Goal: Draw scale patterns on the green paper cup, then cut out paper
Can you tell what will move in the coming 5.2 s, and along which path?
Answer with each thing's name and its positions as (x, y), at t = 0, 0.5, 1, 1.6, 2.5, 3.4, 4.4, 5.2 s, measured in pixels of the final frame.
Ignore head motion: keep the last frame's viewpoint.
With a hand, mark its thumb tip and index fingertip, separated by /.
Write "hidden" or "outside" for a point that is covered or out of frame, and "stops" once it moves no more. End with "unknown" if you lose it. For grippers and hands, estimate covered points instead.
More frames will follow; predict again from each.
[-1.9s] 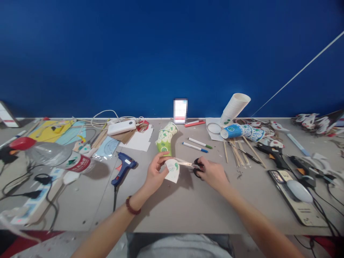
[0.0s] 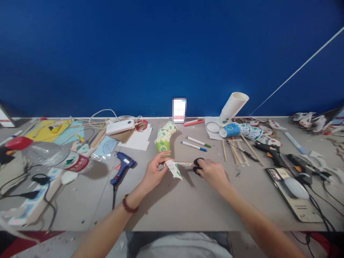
black-handled scissors: (193, 164) (192, 165) (193, 164) (192, 166) (192, 166) (196, 161) hidden (219, 131)
curved white paper cup scrap: (174, 169) (174, 170) (173, 166) (178, 170) hidden (183, 178) hidden (201, 136)
left hand: (171, 163)/(170, 153) (172, 163)/(171, 152) (171, 161)/(172, 160) (173, 165)/(173, 171) unknown
right hand: (200, 165)/(199, 166) (198, 166)/(198, 167) (198, 165)/(199, 166) (198, 167)/(198, 167) (197, 169)/(197, 168) (192, 169)/(191, 169) unknown

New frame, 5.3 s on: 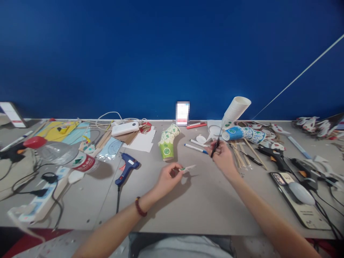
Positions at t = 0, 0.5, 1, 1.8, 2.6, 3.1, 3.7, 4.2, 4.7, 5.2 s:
black-handled scissors: (219, 140) (197, 163) (195, 165) (188, 177) stops
triangular green-printed paper cutout: (188, 168) (185, 175) (183, 170) (177, 163) stops
left hand: (183, 171)/(181, 172) (182, 169)/(179, 161) (183, 170)/(181, 170) (175, 163)/(172, 161) (175, 163)/(173, 162) (176, 163)/(173, 162) (175, 162)/(172, 161) (175, 162)/(172, 161) (174, 162)/(172, 161) (172, 160)/(170, 162)
right hand: (205, 149)/(211, 146) (189, 175)/(190, 167) (185, 174)/(189, 169) (190, 183)/(190, 188) (187, 184)/(190, 187) (187, 183)/(190, 186) (188, 180)/(191, 186) (187, 180)/(191, 186) (185, 180)/(191, 186) (185, 182)/(191, 188)

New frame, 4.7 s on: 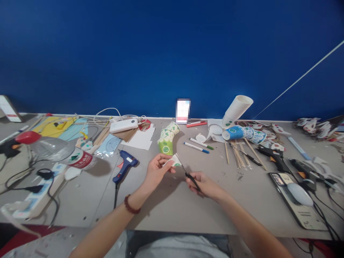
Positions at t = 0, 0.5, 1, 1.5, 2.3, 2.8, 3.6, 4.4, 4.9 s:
triangular green-printed paper cutout: (174, 161) (174, 162) (177, 166) (179, 167) (178, 167) (180, 168) (175, 162) stops
left hand: (173, 161)/(171, 159) (171, 159)/(169, 161) (176, 163)/(173, 168) (178, 165)/(173, 169) (177, 164)/(173, 169) (179, 166)/(175, 170) (172, 162)/(172, 160) stops

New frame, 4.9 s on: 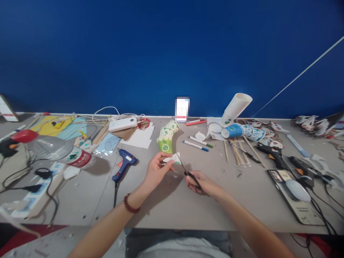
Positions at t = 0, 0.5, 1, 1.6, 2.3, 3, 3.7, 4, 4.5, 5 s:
black-handled scissors: (186, 171) (185, 171) (185, 171) (185, 171) (187, 171) (187, 172) (187, 171) (186, 171) (186, 171) (189, 165)
left hand: (173, 161)/(170, 158) (173, 160)/(170, 158) (173, 160)/(169, 157) (173, 159)/(169, 157) (176, 162)/(172, 163) (177, 164)/(172, 167) (178, 164)/(172, 166) (178, 164)/(172, 166) (178, 164)/(172, 166) (176, 163)/(174, 163)
right hand: (185, 176)/(189, 184) (185, 176)/(188, 184) (184, 177)/(188, 184) (183, 177)/(188, 184) (185, 177)/(188, 184) (186, 177)/(189, 184) (184, 176)/(189, 183) (184, 176)/(189, 182) (184, 176)/(189, 184) (189, 167)/(186, 177)

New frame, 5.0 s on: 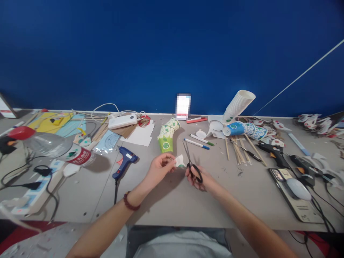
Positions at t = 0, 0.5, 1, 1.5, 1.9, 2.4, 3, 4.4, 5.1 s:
black-handled scissors: (190, 163) (191, 162) (186, 168) stops
triangular green-printed paper cutout: (180, 161) (175, 155) (175, 154) (176, 156) (176, 156) (175, 155) (175, 155) (178, 160) (179, 162)
left hand: (177, 161)/(174, 161) (172, 156)/(171, 151) (172, 155)/(168, 153) (173, 157)/(170, 155) (173, 156)/(169, 155) (172, 156)/(168, 155) (172, 155)/(167, 154) (175, 158)/(172, 160) (178, 162)/(173, 163)
right hand: (190, 165)/(187, 175) (193, 164)/(186, 176) (185, 174)/(184, 181) (184, 174)/(185, 181) (184, 175)/(186, 182) (184, 176)/(186, 182) (184, 175)/(186, 182) (186, 175)/(186, 184) (187, 176)/(187, 183)

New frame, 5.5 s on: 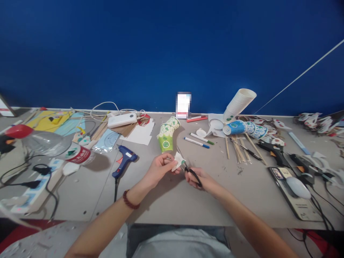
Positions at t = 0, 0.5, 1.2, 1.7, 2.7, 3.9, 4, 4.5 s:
left hand: (178, 160)/(173, 163) (179, 163)/(177, 164) (177, 160)/(175, 154) (176, 159)/(173, 156) (176, 159)/(175, 155) (177, 160)/(173, 161) (178, 161)/(173, 162) (177, 161)/(171, 163)

